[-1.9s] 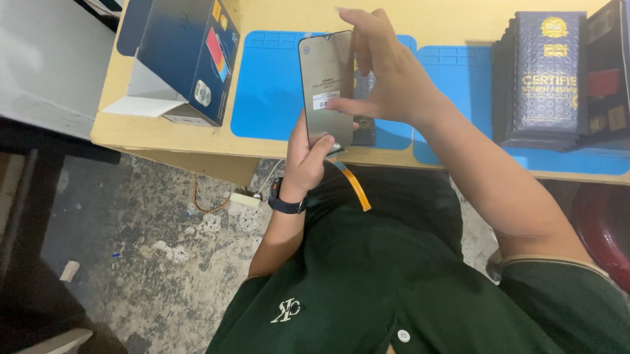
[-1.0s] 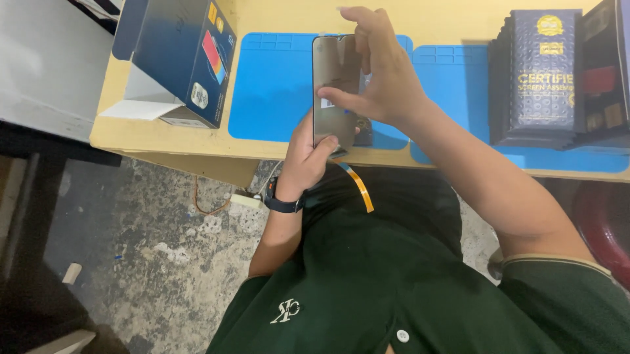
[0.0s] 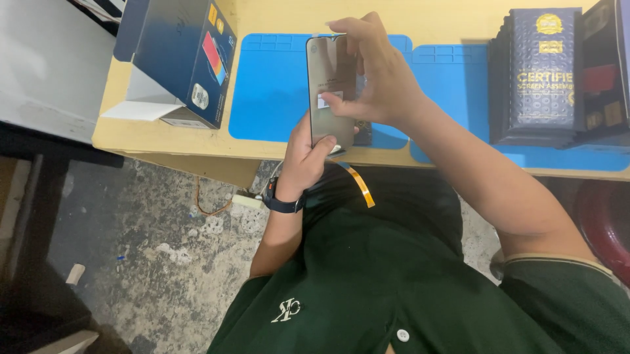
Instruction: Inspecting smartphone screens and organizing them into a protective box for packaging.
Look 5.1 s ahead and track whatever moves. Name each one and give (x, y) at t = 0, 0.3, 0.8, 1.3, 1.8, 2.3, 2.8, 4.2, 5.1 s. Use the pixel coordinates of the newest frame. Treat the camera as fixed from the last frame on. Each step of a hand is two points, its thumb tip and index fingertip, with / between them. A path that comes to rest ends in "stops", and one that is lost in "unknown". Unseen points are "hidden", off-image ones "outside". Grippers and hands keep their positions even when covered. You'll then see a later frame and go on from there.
smartphone screen with orange flex cable: (331, 93) (335, 91) (310, 87) (298, 80) (300, 80) (306, 83) (312, 85) (320, 84) (313, 88)
left hand: (334, 133)/(342, 103) (336, 130)/(347, 107) (319, 125)/(309, 88) (316, 122)/(295, 85) (319, 123)/(298, 85) (323, 125)/(309, 87) (330, 141)/(316, 90) (329, 128)/(321, 85) (326, 133)/(314, 93)
right hand: (324, 95)/(333, 33) (315, 92)/(337, 29) (341, 78)/(343, 68) (327, 100)/(327, 93) (324, 103)/(326, 97) (323, 100)/(327, 105) (329, 102)/(339, 110) (313, 101)/(331, 15) (319, 108)/(331, 18)

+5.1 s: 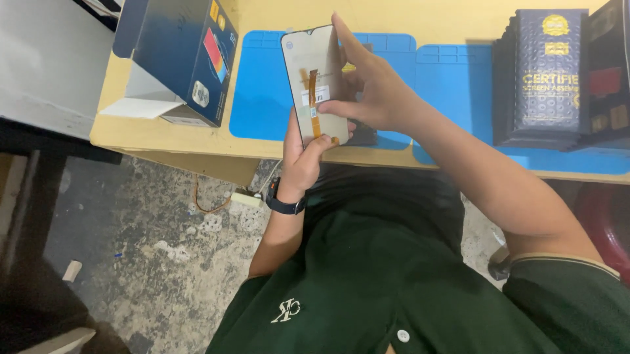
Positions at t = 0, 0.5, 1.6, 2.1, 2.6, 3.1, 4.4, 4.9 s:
smartphone screen with orange flex cable: (316, 87) (314, 89) (301, 79) (415, 70) (469, 106) (461, 109) (453, 112) (452, 115)
dark blue bubble envelope: (354, 96) (354, 96) (354, 96) (354, 96) (301, 87) (320, 124) (331, 121) (335, 124)
left hand: (328, 133)/(317, 92) (325, 136)/(316, 96) (327, 122)/(300, 82) (377, 150)/(365, 81) (273, 99)/(268, 67) (342, 133)/(345, 128) (347, 120)/(393, 82) (386, 114)/(371, 98)
right hand: (322, 107)/(336, 16) (331, 102)/(332, 21) (323, 111)/(316, 45) (401, 93)/(397, 87) (464, 131)/(455, 117) (458, 131)/(445, 113) (457, 137)/(448, 126) (453, 139)/(443, 128)

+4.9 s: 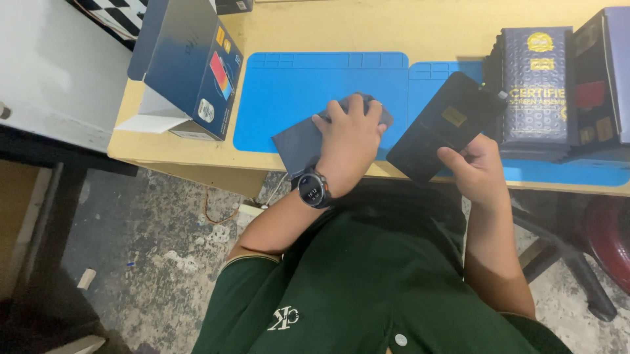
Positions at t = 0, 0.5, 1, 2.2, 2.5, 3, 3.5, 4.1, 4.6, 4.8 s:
left hand: (381, 125)/(367, 110) (378, 133)/(369, 102) (379, 135)/(372, 104) (388, 137)/(364, 90) (383, 140)/(364, 107) (384, 138)/(370, 104) (393, 129)/(372, 98) (395, 125)/(368, 96) (397, 125)/(374, 78) (396, 127)/(370, 95)

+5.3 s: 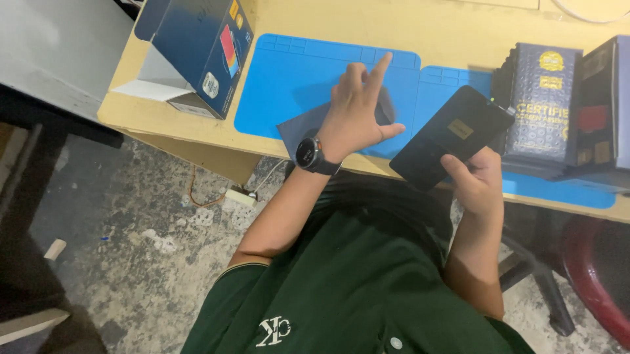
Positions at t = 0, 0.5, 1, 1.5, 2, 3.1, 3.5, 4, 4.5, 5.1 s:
smartphone screen with orange flex cable: (451, 137) (420, 100) (438, 97) (428, 114) (422, 116) hidden hidden hidden hidden hidden
dark blue bubble envelope: (335, 126) (331, 132) (340, 140) (357, 134) (360, 134) (383, 175) (384, 174) (385, 178) stops
left hand: (404, 128)/(388, 57) (369, 149)/(353, 90) (372, 161)/(370, 99) (397, 161)/(387, 92) (402, 158)/(390, 89) (393, 156)/(382, 125) (393, 159)/(399, 131) (394, 161)/(395, 136) (394, 160)/(399, 123) (397, 162)/(408, 132)
right hand: (448, 154)/(438, 152) (421, 118)/(422, 96) (433, 115)/(428, 95) (433, 129)/(423, 98) (449, 139)/(471, 97) (412, 125)/(417, 121) (432, 112)/(421, 110) (405, 111)/(403, 116) (409, 116)/(407, 112) (426, 107)/(417, 121)

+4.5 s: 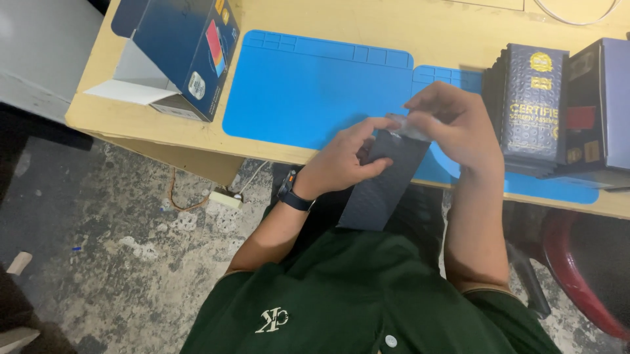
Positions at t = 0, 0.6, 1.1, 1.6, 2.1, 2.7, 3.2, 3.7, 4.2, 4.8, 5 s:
left hand: (392, 162)/(396, 125) (394, 163)/(405, 133) (390, 165)/(398, 135) (391, 164)/(400, 133) (393, 167)/(405, 139) (379, 151)/(380, 106) (371, 136)/(371, 128) (378, 142)/(371, 133) (375, 132)/(375, 143) (384, 141)/(383, 152) (378, 138)/(373, 155)
right hand: (407, 117)/(405, 113) (422, 108)/(413, 122) (406, 116)/(399, 118) (404, 115)/(398, 120) (411, 116)/(403, 128) (409, 127)/(408, 122) (396, 151)/(388, 141) (402, 128)/(400, 98) (393, 140)/(396, 112) (394, 143)/(399, 157) (394, 143)/(397, 156)

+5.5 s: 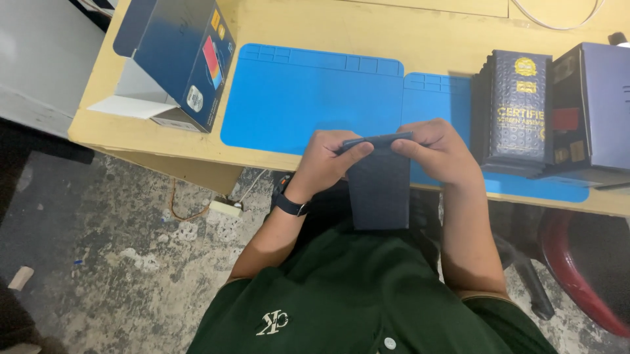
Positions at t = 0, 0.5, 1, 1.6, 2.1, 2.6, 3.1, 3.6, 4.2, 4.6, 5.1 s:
dark blue bubble envelope: (379, 182) (377, 161) (475, 132) (529, 98) (534, 95) (535, 94) (442, 72) (389, 115) (393, 109) (392, 112) (399, 106)
stack of dark blue bubble envelopes: (515, 113) (515, 113) (515, 113) (515, 113) (523, 106) (524, 103) (444, 64) (395, 84) (396, 78) stops
left hand: (367, 142)/(362, 163) (339, 124)/(349, 136) (449, 177)/(446, 112) (510, 111)/(496, 71) (534, 123)/(490, 89) (527, 121)/(484, 83) (411, 113)/(401, 44) (358, 139)/(341, 67) (357, 134)/(344, 69) (352, 135)/(339, 70) (352, 131)/(349, 69)
right hand: (399, 140)/(401, 162) (395, 193)/(369, 147) (461, 198)/(487, 135) (530, 190)/(540, 169) (529, 189)/(551, 169) (544, 192)/(548, 184) (430, 121)/(458, 68) (391, 136)/(408, 84) (385, 133)/(399, 89) (386, 133)/(395, 93) (372, 135)/(370, 87)

